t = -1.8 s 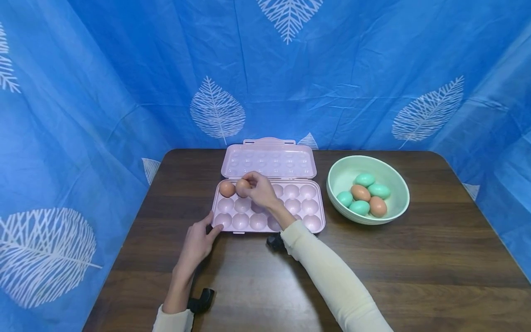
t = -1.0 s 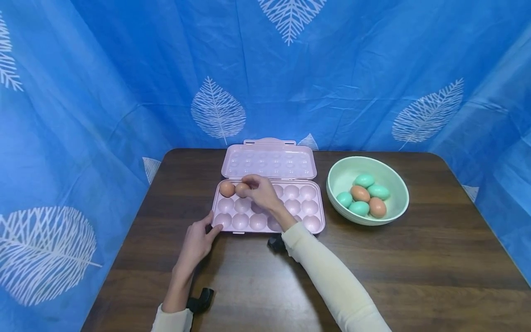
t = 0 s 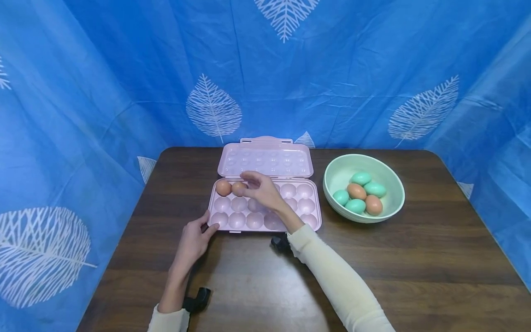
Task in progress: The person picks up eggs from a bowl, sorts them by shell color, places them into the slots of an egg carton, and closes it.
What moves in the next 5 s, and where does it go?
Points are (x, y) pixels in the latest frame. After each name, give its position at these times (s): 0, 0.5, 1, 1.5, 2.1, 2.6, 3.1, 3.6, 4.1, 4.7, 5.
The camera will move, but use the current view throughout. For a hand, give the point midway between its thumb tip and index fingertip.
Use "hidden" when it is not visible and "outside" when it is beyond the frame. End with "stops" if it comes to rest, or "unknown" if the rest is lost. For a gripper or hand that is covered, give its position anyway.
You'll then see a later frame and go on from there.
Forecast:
right hand: (241, 182) (246, 183) (261, 181) (269, 179) (283, 178) (296, 178) (308, 176) (314, 177) (327, 178) (336, 179) (343, 177)

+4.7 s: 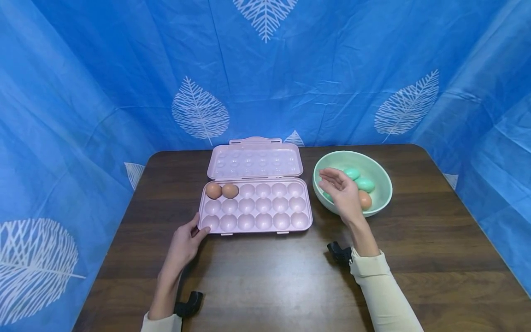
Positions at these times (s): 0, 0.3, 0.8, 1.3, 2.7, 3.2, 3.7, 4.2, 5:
brown egg: (345, 187) (345, 187) (345, 187) (343, 187) (339, 189) (338, 185) (339, 181) stops
right hand: (323, 176) (331, 174) (342, 172) (344, 174) (341, 185) (341, 179) (343, 174) stops

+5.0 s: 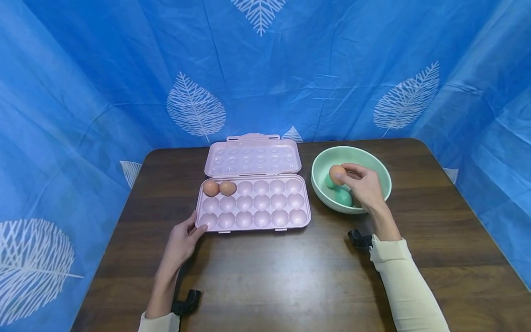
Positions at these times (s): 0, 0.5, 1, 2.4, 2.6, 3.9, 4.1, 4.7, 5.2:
brown egg: (338, 174) (336, 174) (326, 172) (297, 175) (293, 176) (263, 175) (259, 176) (250, 181) (246, 184)
right hand: (341, 169) (341, 168) (330, 167) (300, 171) (296, 171) (264, 172) (260, 173) (251, 179) (247, 183)

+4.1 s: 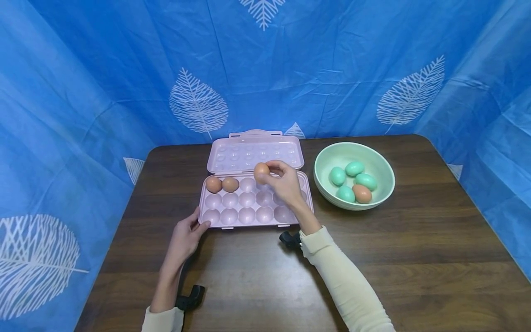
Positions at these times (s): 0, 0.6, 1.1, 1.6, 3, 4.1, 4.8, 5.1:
brown egg: (262, 172) (253, 178) (249, 181) stops
right hand: (263, 170) (254, 176) (250, 180) (246, 178) (251, 176) (258, 178) (270, 178) (277, 178)

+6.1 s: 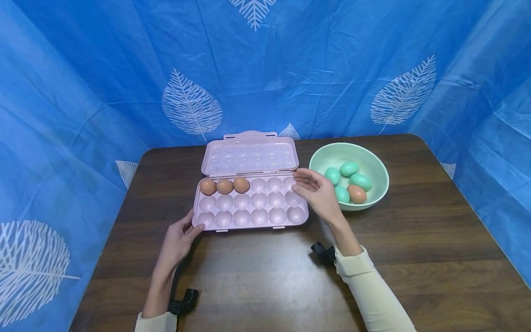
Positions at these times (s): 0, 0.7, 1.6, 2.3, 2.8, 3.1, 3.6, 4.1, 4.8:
brown egg: (357, 194) (357, 194) (357, 194) (357, 194) (357, 194) (357, 194) (355, 192) (352, 186) (340, 182)
right hand: (297, 179) (310, 179) (334, 181) (352, 182) (354, 181) (355, 181) (355, 181) (355, 173) (345, 177)

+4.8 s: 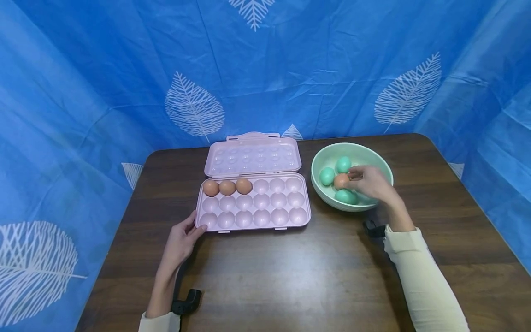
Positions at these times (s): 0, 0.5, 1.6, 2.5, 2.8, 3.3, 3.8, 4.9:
brown egg: (342, 182) (335, 187) (336, 178) (339, 172) (339, 169) (331, 165) (315, 167) (288, 174)
right hand: (348, 178) (337, 179) (339, 172) (344, 165) (345, 163) (337, 160) (318, 163) (292, 172)

